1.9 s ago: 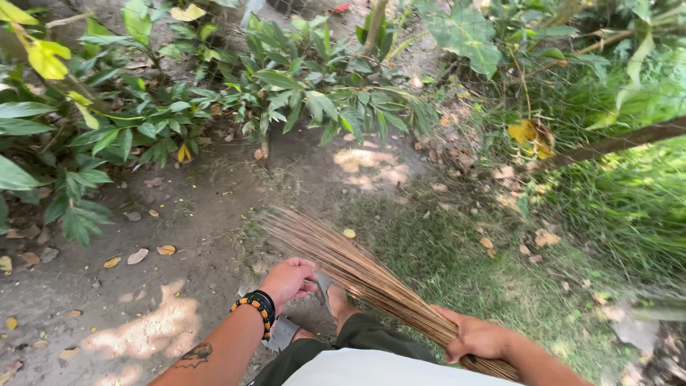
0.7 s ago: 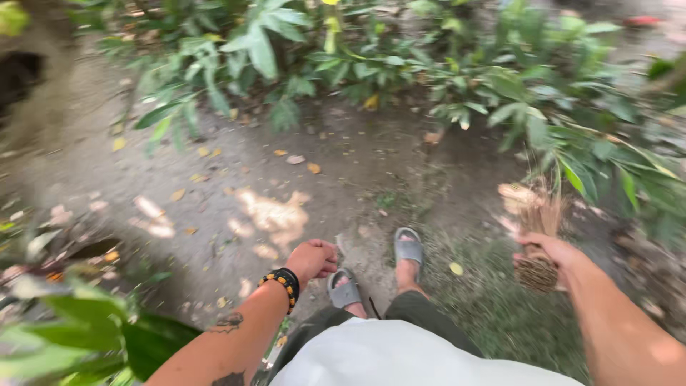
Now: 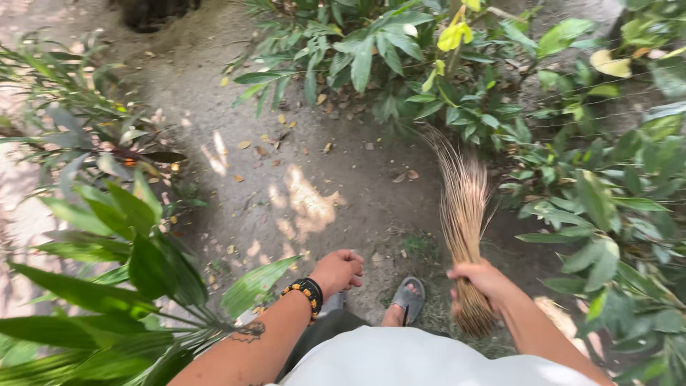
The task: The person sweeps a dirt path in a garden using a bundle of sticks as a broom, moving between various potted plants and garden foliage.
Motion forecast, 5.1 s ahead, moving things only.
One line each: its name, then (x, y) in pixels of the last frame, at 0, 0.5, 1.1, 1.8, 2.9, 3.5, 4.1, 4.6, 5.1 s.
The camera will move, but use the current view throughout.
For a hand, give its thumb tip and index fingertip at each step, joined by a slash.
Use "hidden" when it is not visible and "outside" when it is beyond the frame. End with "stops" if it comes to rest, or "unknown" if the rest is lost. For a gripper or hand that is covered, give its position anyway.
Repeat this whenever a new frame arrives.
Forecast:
brown stick broom: (465, 234) (418, 202) (325, 141) (290, 72) (309, 92) (357, 187) (209, 61) (282, 194) (240, 178)
left hand: (359, 267)/(362, 265) (333, 247)/(337, 246) (272, 178)/(277, 181) (284, 128)/(285, 131) (381, 172)/(377, 176) (375, 210)/(374, 217) (298, 146)/(297, 153) (304, 217)/(304, 224) (340, 264)/(340, 268)
right hand: (450, 273)/(455, 268) (429, 238)/(433, 229) (323, 166)/(329, 165) (276, 69)/(278, 74) (314, 74)/(324, 77) (363, 172)/(374, 170) (208, 69)/(218, 73) (283, 177)/(296, 174) (253, 190)/(262, 191)

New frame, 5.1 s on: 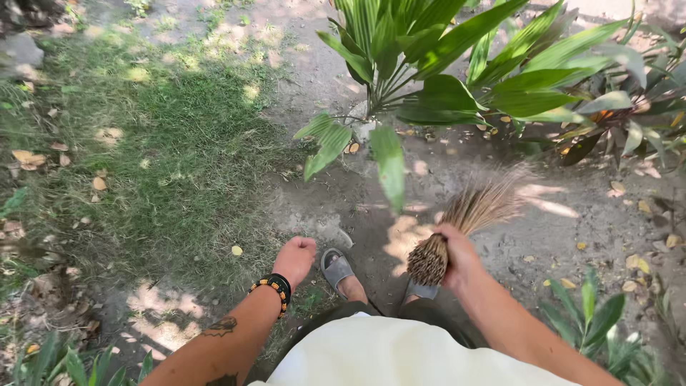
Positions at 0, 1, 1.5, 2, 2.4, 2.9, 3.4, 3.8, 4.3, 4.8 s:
brown stick broom: (459, 225) (412, 205) (284, 207) (270, 150) (260, 66) outside outside outside outside outside
left hand: (315, 246)/(314, 243) (324, 221)/(328, 219) (273, 240)/(277, 241) (214, 223)/(222, 225) (234, 117)/(240, 121) (234, 24)/(241, 32) outside outside outside outside
right hand: (437, 228)/(431, 234) (405, 193)/(399, 202) (294, 204)/(291, 219) (254, 133)/(252, 143) (270, 54)/(271, 65) outside outside outside outside outside

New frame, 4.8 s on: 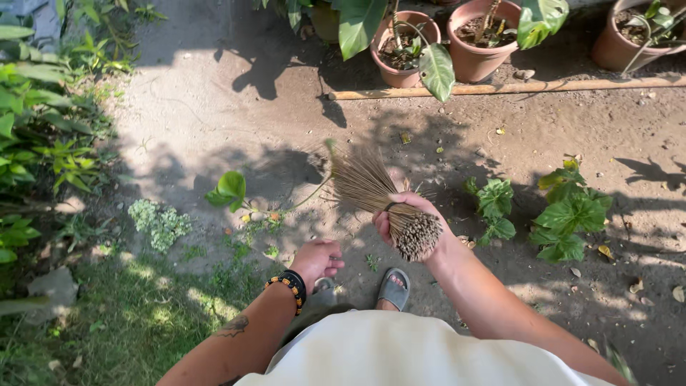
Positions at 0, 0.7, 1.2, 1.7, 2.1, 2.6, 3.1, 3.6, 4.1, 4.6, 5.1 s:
brown stick broom: (384, 202) (382, 151) (421, 121) (393, 66) (572, 95) (472, 109) (449, 212) (446, 316) outside outside (637, 337)
left hand: (335, 248)/(339, 246) (322, 204)/(326, 207) (308, 154)/(312, 159) (348, 119)/(348, 125) (409, 114)/(409, 119) (432, 107)/(434, 113) (383, 151)/(386, 154) (458, 228)/(460, 233) (533, 312)/(531, 312) (581, 320)/(569, 323) (602, 277)/(588, 281)
right hand: (399, 195)/(386, 203) (382, 148)/(376, 159) (443, 123)/(432, 129) (408, 72)/(398, 82) (599, 92)/(589, 99) (481, 122)/(469, 130) (477, 238)/(455, 228) (462, 344)/(441, 337) outside outside (608, 375)/(591, 343)

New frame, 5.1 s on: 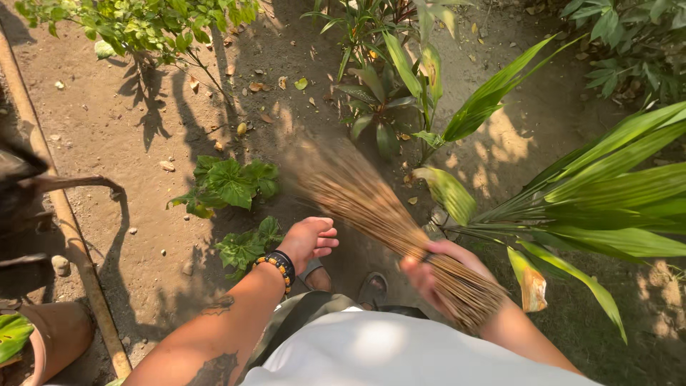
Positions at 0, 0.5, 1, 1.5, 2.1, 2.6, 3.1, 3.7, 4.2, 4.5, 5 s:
brown stick broom: (391, 227) (403, 228) (361, 177) (432, 141) (430, 108) (339, 61) outside outside outside outside outside
left hand: (328, 221)/(331, 221) (319, 219)/(320, 222) (318, 213)/(322, 214) (332, 182)/(335, 184) (399, 105)/(397, 119) (311, 65)/(316, 84) (234, 84)/(243, 95) outside outside outside/(285, 8) outside
right hand: (435, 247)/(418, 264) (433, 257)/(423, 264) (373, 196)/(368, 207) (436, 114)/(429, 121) (416, 91)/(412, 99) (332, 56)/(324, 74) outside/(283, 10) outside outside outside outside

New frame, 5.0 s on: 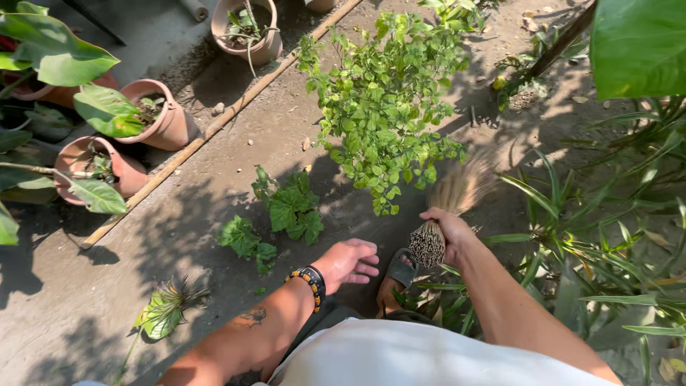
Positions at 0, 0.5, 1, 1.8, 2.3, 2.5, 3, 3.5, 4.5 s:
brown stick broom: (445, 214) (385, 276) (248, 228) (217, 193) (253, 190) (328, 252) (329, 243) (241, 197) (284, 6)
left hand: (371, 249)/(376, 248) (313, 265)/(320, 265) (208, 273)/(222, 274) (171, 258)/(187, 255) (204, 233)/(218, 233) (230, 215)/(243, 215) (213, 248)/(228, 249) (185, 250)/(202, 247) (200, 81)/(208, 88)
right hand: (422, 214)/(424, 220) (371, 268)/(369, 277) (243, 220)/(242, 227) (224, 175)/(228, 191) (269, 205)/(275, 219) (339, 256)/(334, 266) (326, 265)/(326, 277) (237, 183)/(238, 195) (268, 23)/(275, 36)

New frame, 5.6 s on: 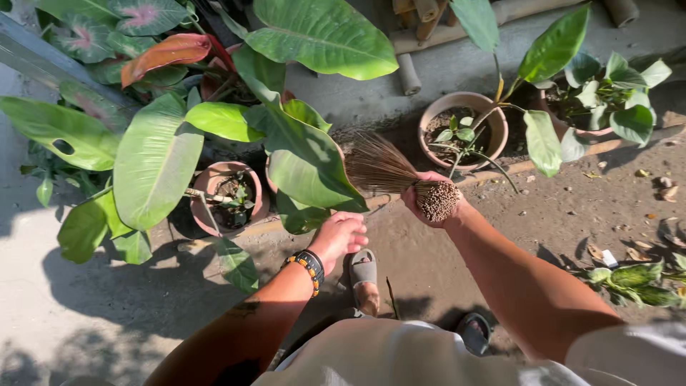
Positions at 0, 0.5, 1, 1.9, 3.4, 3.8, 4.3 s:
brown stick broom: (405, 182) (422, 216) (555, 241) outside outside outside outside
left hand: (358, 223)/(360, 221) (371, 216)/(376, 217) (481, 203)/(480, 206) outside outside outside outside
right hand: (414, 170)/(403, 176) (429, 214)/(422, 220) (583, 248)/(560, 256) outside outside outside outside

